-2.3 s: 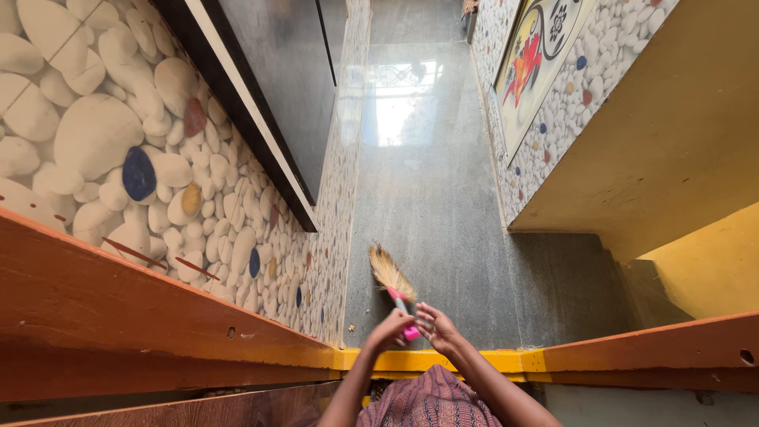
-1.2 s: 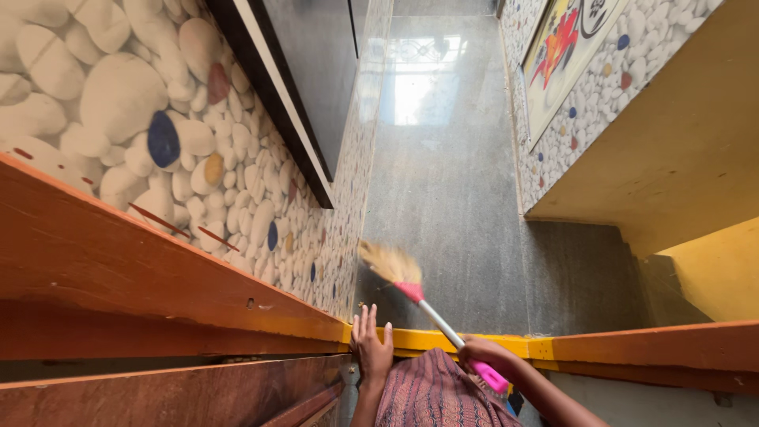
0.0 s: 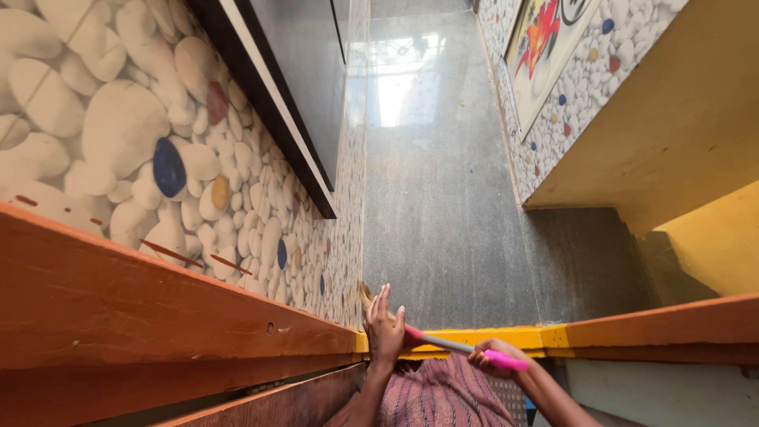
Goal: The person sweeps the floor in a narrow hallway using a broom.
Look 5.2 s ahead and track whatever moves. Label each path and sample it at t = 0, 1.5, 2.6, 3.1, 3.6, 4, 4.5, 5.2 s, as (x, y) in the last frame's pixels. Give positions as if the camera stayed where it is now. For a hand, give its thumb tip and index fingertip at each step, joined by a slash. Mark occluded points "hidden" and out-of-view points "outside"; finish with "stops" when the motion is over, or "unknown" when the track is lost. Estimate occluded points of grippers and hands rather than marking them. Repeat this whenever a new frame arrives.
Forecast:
grass broom with pink and silver handle: (421, 338) (441, 340) (443, 318) (480, 304) (451, 288) (519, 297) (479, 295) (543, 315)
left hand: (401, 308)/(387, 284) (440, 335)/(423, 312) (423, 328)/(410, 307) (422, 326)/(412, 306) (426, 327)/(414, 306) (435, 333)/(424, 306) (456, 335)/(443, 307) (491, 335)/(476, 309)
right hand: (468, 351)/(467, 352) (485, 367)/(484, 369) (441, 324)/(445, 330) (449, 357)/(451, 362) (457, 341)/(461, 344) (473, 338)/(475, 341) (494, 362)/(496, 363) (514, 341)/(518, 343)

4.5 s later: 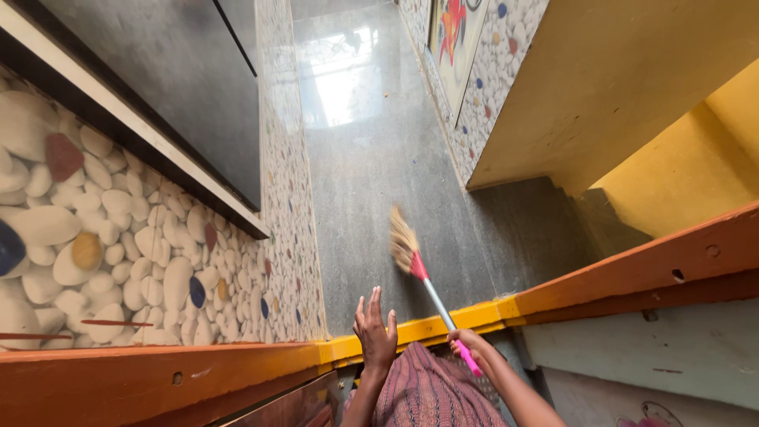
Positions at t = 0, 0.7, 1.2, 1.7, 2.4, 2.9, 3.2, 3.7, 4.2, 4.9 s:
grass broom with pink and silver handle: (422, 275) (485, 286) (481, 253) (421, 279) (390, 309) (355, 267) (363, 306) (341, 244) (356, 280) (343, 217)
left hand: (392, 314)/(376, 289) (428, 310)/(411, 287) (433, 310)/(418, 286) (407, 310)/(393, 286) (345, 289)/(329, 266) (338, 278)/(324, 254) (341, 283)/(329, 259) (333, 296)/(322, 273) (334, 285)/(322, 263) (338, 217)/(326, 193)
right hand: (442, 338)/(444, 339) (461, 316)/(465, 317) (466, 318)/(466, 321) (426, 323)/(430, 326) (380, 327)/(379, 332) (420, 329)/(420, 329) (411, 337)/(414, 336) (384, 323)/(385, 321) (388, 316)/(389, 317) (376, 241)/(377, 245)

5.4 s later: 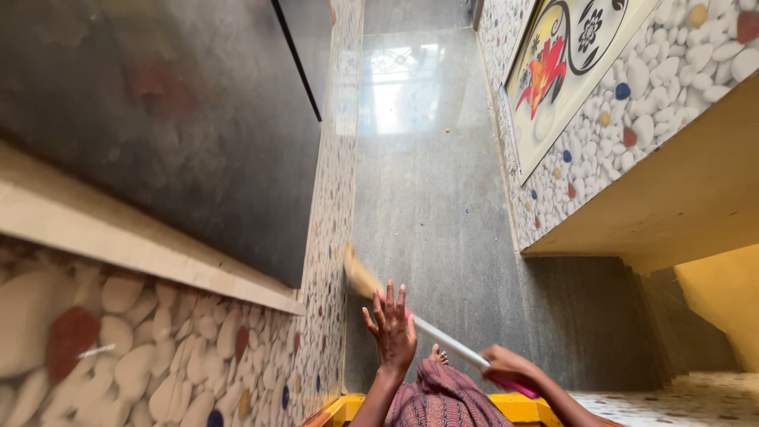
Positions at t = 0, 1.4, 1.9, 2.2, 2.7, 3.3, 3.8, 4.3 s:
grass broom with pink and silver handle: (410, 316) (465, 251) (528, 325) (514, 386) (450, 291) (548, 397) (535, 347) (611, 404)
left hand: (409, 317)/(401, 287) (415, 274)/(436, 251) (441, 285)/(471, 275) (440, 286)/(472, 282) (440, 290)/(473, 286) (436, 305)/(464, 302) (438, 317)/(460, 314) (469, 313)/(488, 303)
right hand: (485, 376)/(480, 372) (484, 334)/(487, 336) (486, 397)/(489, 395) (468, 410)/(467, 414) (432, 356)/(433, 353) (483, 425)/outside (489, 387)/(490, 388) (540, 405)/(541, 411)

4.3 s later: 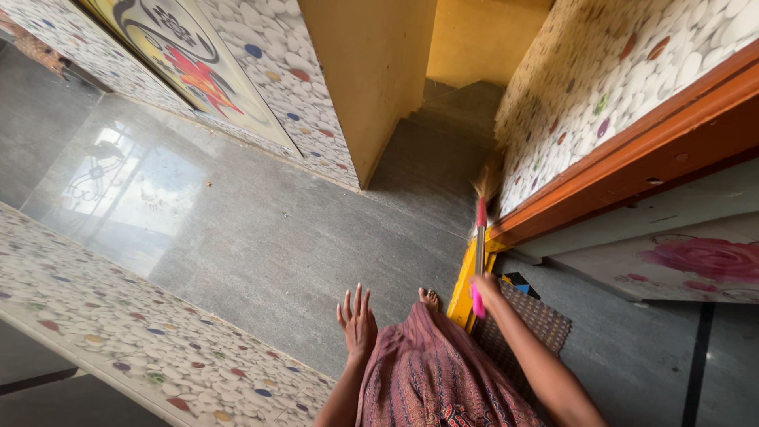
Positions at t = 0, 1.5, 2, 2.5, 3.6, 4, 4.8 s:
grass broom with pink and silver handle: (482, 221) (404, 177) (388, 217) (348, 268) (447, 265) (413, 260) (419, 217)
left hand: (369, 308)/(366, 287) (357, 293)/(339, 282) (352, 308)/(336, 299) (346, 330)/(329, 317) (386, 317)/(373, 296) (388, 316)/(377, 293) (379, 281)/(368, 260)
right hand: (467, 277)/(472, 278) (415, 224)/(418, 215) (419, 271)/(418, 259) (397, 324)/(391, 311) (444, 323)/(448, 316) (455, 331)/(455, 310) (453, 283)/(452, 264)

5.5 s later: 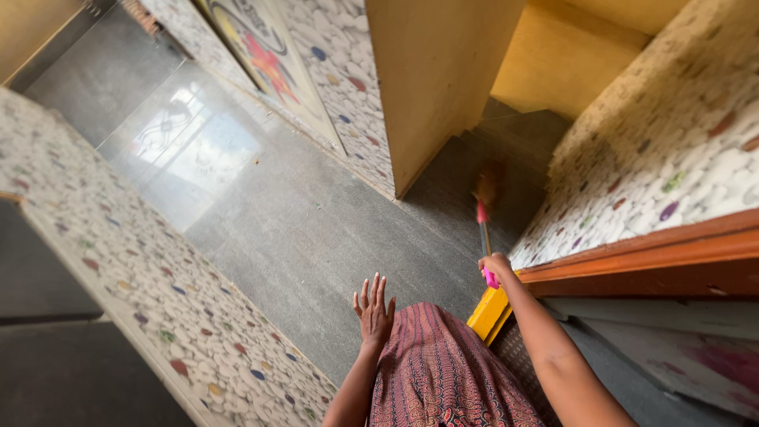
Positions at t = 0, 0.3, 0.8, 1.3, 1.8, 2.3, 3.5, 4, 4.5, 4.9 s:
grass broom with pink and silver handle: (482, 216) (440, 211) (384, 263) (383, 269) (381, 318) (336, 282) (356, 248) (287, 223) (330, 220) (320, 205)
left hand: (394, 298)/(383, 276) (384, 305)/(369, 286) (371, 320)/(355, 302) (350, 343)/(333, 326) (338, 349)/(321, 331) (321, 350)/(303, 334) (284, 344)/(265, 331) (300, 292)/(278, 284) (322, 294)/(299, 293) (330, 304)/(308, 307)
right hand: (477, 264)/(480, 263) (461, 262)/(463, 260) (410, 319)/(412, 314) (410, 341)/(406, 335) (369, 351)/(371, 354) (373, 347)/(374, 345) (373, 308)/(378, 301) (354, 259)/(346, 252) (367, 248)/(368, 249) (372, 236)/(373, 236)

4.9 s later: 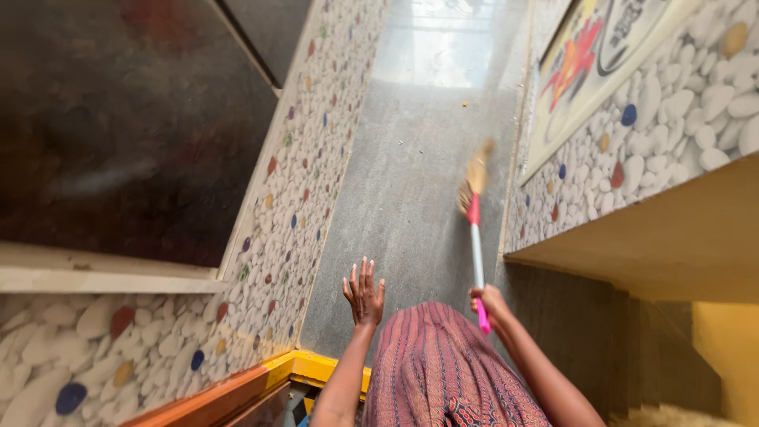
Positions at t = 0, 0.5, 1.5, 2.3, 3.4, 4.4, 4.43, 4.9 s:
grass broom with pink and silver handle: (474, 218) (441, 252) (482, 257) (512, 375) (510, 374) (500, 395) (499, 390) (484, 277)
left hand: (383, 280)/(371, 260) (402, 311)/(387, 292) (455, 331)/(437, 316) (477, 355)/(454, 350) (501, 382)/(475, 378) (507, 385)/(485, 377) (506, 386)/(484, 378) (480, 386)/(458, 380)
right hand: (467, 289)/(468, 289) (453, 305)/(454, 304) (513, 321)/(514, 320) (586, 371)/(588, 370) (582, 384)/(574, 379) (564, 389)/(560, 386) (566, 384)/(562, 382) (543, 328)/(545, 321)

